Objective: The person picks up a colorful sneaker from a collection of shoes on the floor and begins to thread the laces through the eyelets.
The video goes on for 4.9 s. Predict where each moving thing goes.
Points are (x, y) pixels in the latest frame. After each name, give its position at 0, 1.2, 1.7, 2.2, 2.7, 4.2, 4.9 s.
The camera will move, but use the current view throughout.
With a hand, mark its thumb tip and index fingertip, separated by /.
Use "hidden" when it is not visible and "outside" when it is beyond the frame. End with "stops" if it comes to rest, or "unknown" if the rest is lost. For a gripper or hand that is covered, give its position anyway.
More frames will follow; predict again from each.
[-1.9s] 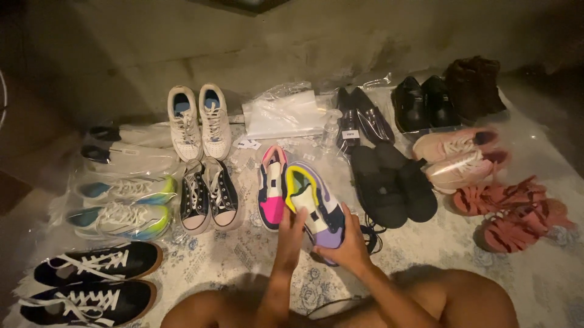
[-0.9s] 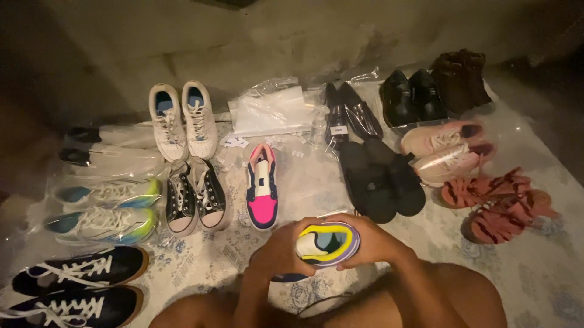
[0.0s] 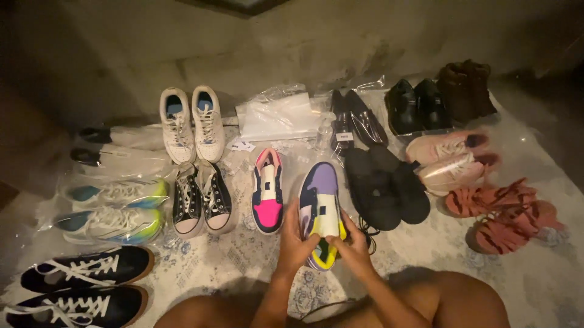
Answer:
purple-toed sneaker with yellow collar: (321, 214) (316, 227) (318, 228) (318, 226) (320, 223) (319, 231) (318, 234)
left hand: (316, 236)/(299, 201) (307, 239)/(304, 217) (306, 236)/(304, 207) (305, 237)/(310, 217) (314, 227)/(307, 213) (309, 217)/(307, 205) (306, 240)/(313, 215)
right hand: (330, 241)/(339, 211) (322, 252)/(315, 237) (331, 211)/(329, 205) (320, 175)/(318, 174) (319, 208)/(326, 178) (331, 219)/(325, 209) (333, 245)/(323, 217)

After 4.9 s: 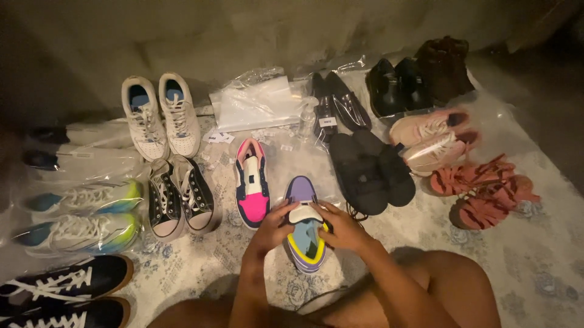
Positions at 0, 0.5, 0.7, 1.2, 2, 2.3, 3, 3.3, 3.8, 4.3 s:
purple-toed sneaker with yellow collar: (305, 223) (305, 225) (307, 223) (307, 222) (308, 223) (311, 217) (289, 204) (312, 212) (319, 216) (303, 217)
left hand: (293, 230)/(299, 204) (294, 232)/(305, 218) (313, 242)/(310, 216) (301, 208)/(299, 207) (303, 224)/(315, 216) (293, 211)/(290, 191) (261, 202)/(230, 201) (276, 215)/(278, 200) (319, 237)/(297, 203) (299, 232)/(292, 203)
right hand: (321, 233)/(309, 205) (322, 240)/(310, 213) (316, 242)/(312, 206) (311, 244)/(321, 210) (320, 241)/(322, 208) (324, 232)/(324, 204) (358, 193)/(339, 189) (348, 191)/(354, 186) (317, 214)/(335, 185) (303, 234)/(312, 206)

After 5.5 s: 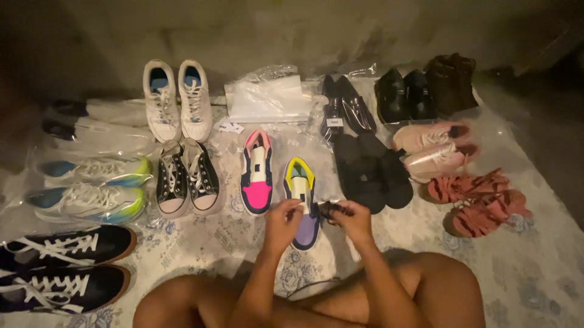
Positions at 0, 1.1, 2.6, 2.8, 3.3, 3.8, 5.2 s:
black shoelace: (327, 211) (325, 206) (242, 212) (237, 207) (244, 172) (264, 165) (276, 184)
left hand: (299, 212)/(300, 202) (278, 206)/(256, 187) (318, 215)/(318, 203) (303, 210)/(304, 218) (203, 198)/(207, 202) (176, 208)/(179, 214) (284, 203)/(287, 193)
right hand: (330, 214)/(332, 208) (344, 201)/(337, 191) (323, 211)/(322, 217) (320, 209)/(321, 217) (351, 192)/(349, 200) (375, 180)/(376, 192) (319, 212)/(316, 205)

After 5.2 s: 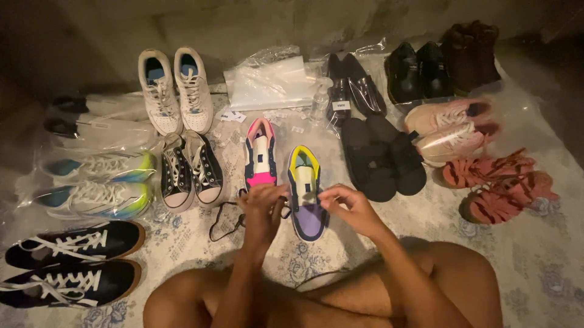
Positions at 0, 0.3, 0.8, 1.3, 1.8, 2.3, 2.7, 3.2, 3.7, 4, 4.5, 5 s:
black shoelace: (233, 219) (235, 220) (232, 220) (236, 222) (271, 200) (261, 198) (243, 219) (286, 203) (295, 199) (296, 205) (296, 206) (309, 207)
left hand: (287, 197)/(290, 186) (301, 203)/(307, 191) (290, 197)/(291, 178) (305, 204)/(309, 216) (262, 189)/(268, 186) (227, 182)/(236, 178) (291, 200)/(295, 196) (267, 190)/(276, 186) (229, 183)/(240, 178) (285, 197)/(290, 194) (268, 193)/(277, 189) (236, 185)/(246, 179)
right hand: (324, 205)/(320, 198) (308, 215)/(303, 214) (310, 214)/(306, 214) (308, 211)/(304, 211) (323, 217)/(322, 222) (345, 213)/(347, 216) (297, 215)/(291, 201) (312, 211)/(313, 213) (363, 208)/(360, 211) (309, 214)/(304, 197) (314, 214)/(316, 215) (355, 211)/(362, 220)

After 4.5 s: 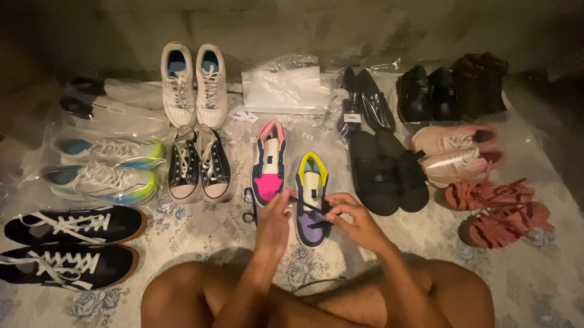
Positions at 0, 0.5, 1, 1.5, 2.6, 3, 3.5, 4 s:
black shoelace: (310, 209) (320, 211) (306, 216) (323, 216) (308, 210) (328, 221) (323, 229) (325, 222)
left hand: (285, 193)/(293, 190) (254, 182)/(264, 176) (313, 202)/(318, 204) (257, 188)/(264, 184) (299, 197)/(306, 197) (275, 190)/(281, 185) (316, 202)/(316, 198) (282, 191)/(289, 188)
right hand: (327, 218)/(329, 219) (363, 221)/(369, 230) (311, 217)/(310, 216) (346, 223)/(344, 222) (318, 221)/(316, 222) (336, 222)/(335, 223) (320, 219)/(316, 212) (334, 219)/(331, 223)

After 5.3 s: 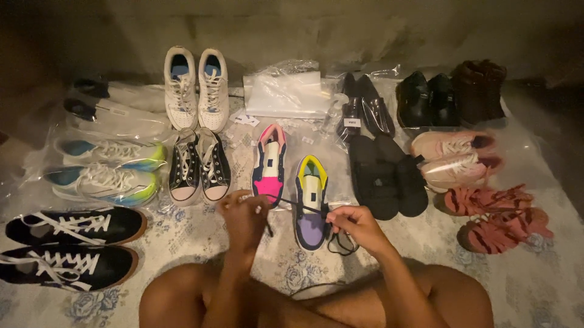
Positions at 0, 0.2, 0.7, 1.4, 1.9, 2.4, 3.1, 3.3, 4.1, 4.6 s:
black shoelace: (319, 219) (321, 222) (315, 221) (319, 222) (284, 211) (266, 226) (286, 210) (275, 215) (297, 209) (280, 214)
left hand: (268, 205)/(270, 210) (259, 214)/(259, 198) (293, 209)/(299, 208) (320, 236)/(319, 204) (249, 196)/(236, 200) (322, 225)/(326, 228) (260, 193)/(266, 201) (247, 201)/(246, 212) (289, 202)/(294, 208) (228, 191)/(240, 182)
right hand: (331, 218)/(328, 221) (325, 218)/(321, 221) (327, 218)/(324, 222) (331, 223)/(326, 225) (341, 215)/(336, 220) (326, 228)/(323, 232) (348, 211)/(344, 214) (349, 212)/(345, 215) (344, 214)/(341, 218) (355, 209)/(352, 209)

